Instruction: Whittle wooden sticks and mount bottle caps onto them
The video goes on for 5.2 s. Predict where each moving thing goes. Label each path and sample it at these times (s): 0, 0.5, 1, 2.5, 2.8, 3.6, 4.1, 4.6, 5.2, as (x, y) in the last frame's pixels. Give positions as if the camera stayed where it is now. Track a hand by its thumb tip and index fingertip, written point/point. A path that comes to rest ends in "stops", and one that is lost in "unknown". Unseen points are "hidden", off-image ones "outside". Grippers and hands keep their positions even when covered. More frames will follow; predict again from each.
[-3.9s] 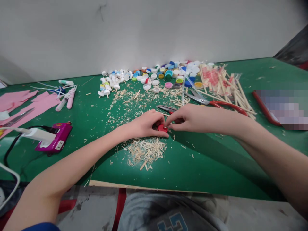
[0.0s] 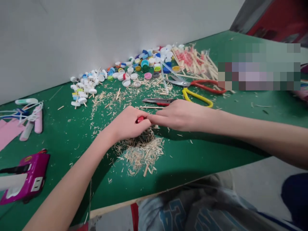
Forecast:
red bottle cap: (140, 119) (121, 106) (131, 107) (139, 113) (141, 114) (145, 107) (147, 109) (150, 110) (149, 112)
wooden stick: (152, 107) (152, 107) (152, 107) (147, 116) (147, 118) (153, 108) (153, 111) (156, 111) (155, 112)
left hand: (147, 123)/(141, 128) (113, 90)/(115, 108) (127, 100)/(132, 104) (139, 100)/(140, 118) (140, 101)/(140, 120) (148, 108)/(149, 103) (152, 112)/(152, 106) (156, 112)/(155, 108) (152, 120)/(153, 106)
right hand: (159, 119)/(151, 120) (168, 87)/(170, 88) (158, 108)/(161, 105) (163, 116)/(161, 119) (161, 119)/(160, 122) (160, 110)/(158, 111) (166, 113)/(160, 113) (162, 114)/(159, 115) (164, 111)/(158, 113)

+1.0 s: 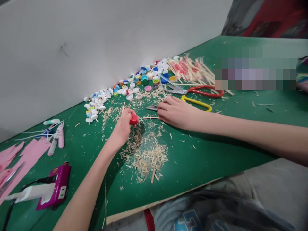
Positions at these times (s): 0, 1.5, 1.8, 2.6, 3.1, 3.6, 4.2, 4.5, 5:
red bottle cap: (134, 119) (141, 125) (143, 125) (145, 119) (147, 120) (150, 121) (149, 122) (151, 123) (152, 123)
wooden stick: (152, 117) (148, 126) (149, 128) (152, 119) (153, 121) (155, 121) stops
left hand: (130, 114)/(134, 117) (139, 113)/(142, 129) (140, 114)/(143, 131) (147, 120)/(148, 115) (151, 123)/(152, 117) (155, 123)/(155, 118) (153, 129)/(152, 117) (153, 128)/(155, 117) (155, 128)/(155, 119)
right hand: (159, 117)/(161, 114) (163, 125)/(162, 128) (161, 128)/(160, 130) (158, 121)/(157, 121) (165, 121)/(160, 123) (161, 124)/(159, 124) (163, 121)/(158, 123) (166, 122)/(159, 124) (167, 122)/(161, 124)

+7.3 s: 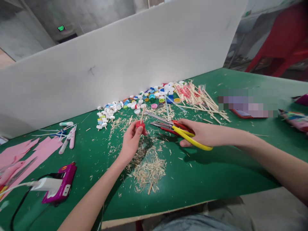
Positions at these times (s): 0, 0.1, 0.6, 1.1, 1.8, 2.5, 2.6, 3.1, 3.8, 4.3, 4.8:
red bottle cap: (140, 126) (141, 127) (141, 126) (148, 128) (148, 129) (151, 131) (152, 133) (156, 136) (154, 133) (154, 138) (153, 135)
wooden stick: (142, 117) (142, 117) (143, 116) (154, 119) (152, 119) (160, 123) (161, 123) (164, 123) (161, 119) (160, 125) (159, 123)
scissors with red and yellow handles: (177, 128) (177, 129) (176, 132) (176, 134) (173, 135) (177, 137) (177, 137) (178, 135) (177, 133) (178, 137) (176, 135)
left hand: (142, 125)/(143, 123) (142, 125)/(144, 123) (142, 125)/(145, 124) (152, 129)/(152, 127) (150, 128)/(152, 131) (155, 133)/(156, 134) (156, 133)/(157, 134) (156, 135)/(159, 138) (152, 128)/(156, 129) (152, 133)/(156, 141) (152, 131)/(156, 133)
right hand: (176, 143)/(175, 128) (176, 144)/(174, 127) (178, 149)/(172, 128) (178, 154)/(171, 130) (171, 152)/(171, 137) (168, 138)/(180, 139) (170, 138)/(179, 138) (170, 140)/(177, 136) (166, 138)/(178, 136) (170, 140)/(176, 138) (166, 141)/(174, 135)

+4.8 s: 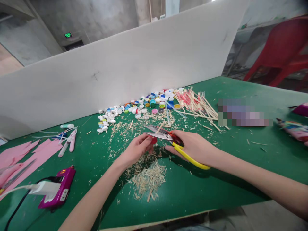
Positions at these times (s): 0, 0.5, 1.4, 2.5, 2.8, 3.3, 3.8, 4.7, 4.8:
red bottle cap: (153, 141) (153, 144) (154, 143) (154, 148) (155, 148) (156, 146) (155, 147) (159, 150) (159, 150)
wooden stick: (159, 129) (159, 131) (159, 129) (160, 133) (161, 133) (160, 133) (160, 133) (163, 134) (163, 134)
scissors with red and yellow handles: (175, 142) (176, 144) (175, 143) (176, 147) (178, 147) (178, 145) (177, 147) (182, 148) (182, 147)
left hand: (152, 137)/(156, 139) (152, 139)/(157, 143) (154, 139)/(153, 144) (154, 143)/(157, 152) (155, 144)/(159, 152) (155, 142)/(155, 148) (153, 142)/(153, 150) (156, 144)/(167, 155) (155, 146)/(167, 156)
right hand: (166, 147)/(174, 142) (170, 147)/(177, 146) (169, 145)/(176, 143) (168, 152)/(175, 146) (172, 150)/(176, 148) (170, 149)/(181, 148) (172, 150)/(178, 147) (174, 150)/(182, 149) (174, 151)/(182, 149)

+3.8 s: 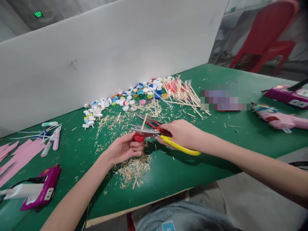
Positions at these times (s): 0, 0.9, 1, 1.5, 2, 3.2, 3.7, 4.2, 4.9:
red bottle cap: (139, 137) (141, 139) (142, 139) (140, 136) (131, 133) (139, 135) (134, 133) (139, 134) (225, 135)
wooden stick: (144, 123) (145, 123) (146, 123) (144, 121) (133, 121) (146, 135) hidden hidden hidden
scissors with red and yellow handles: (163, 135) (166, 135) (167, 135) (164, 131) (167, 127) (169, 115) stops
left hand: (137, 132)/(138, 140) (138, 134)/(150, 143) (138, 135)/(150, 144) (137, 132)/(140, 139) (132, 127)/(134, 133) (144, 135)/(142, 134) (141, 133)/(139, 131) (144, 137)/(144, 129) (234, 145)/(230, 135)
right hand: (157, 138)/(164, 135) (159, 138)/(167, 136) (159, 139)/(167, 136) (155, 140)/(161, 128) (159, 139)/(162, 121) (148, 134)/(155, 135) (158, 118)/(157, 114) (178, 109)/(175, 100) outside/(291, 116)

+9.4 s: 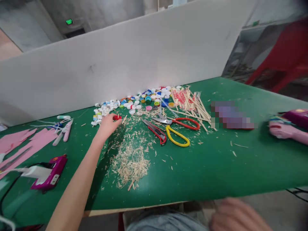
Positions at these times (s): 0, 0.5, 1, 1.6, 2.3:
red bottle cap: (117, 118) (103, 118) (104, 118) stops
left hand: (121, 119)/(118, 119) (105, 119)/(100, 119) (108, 117)/(103, 113) (128, 115)/(127, 113) (160, 113)/(160, 111)

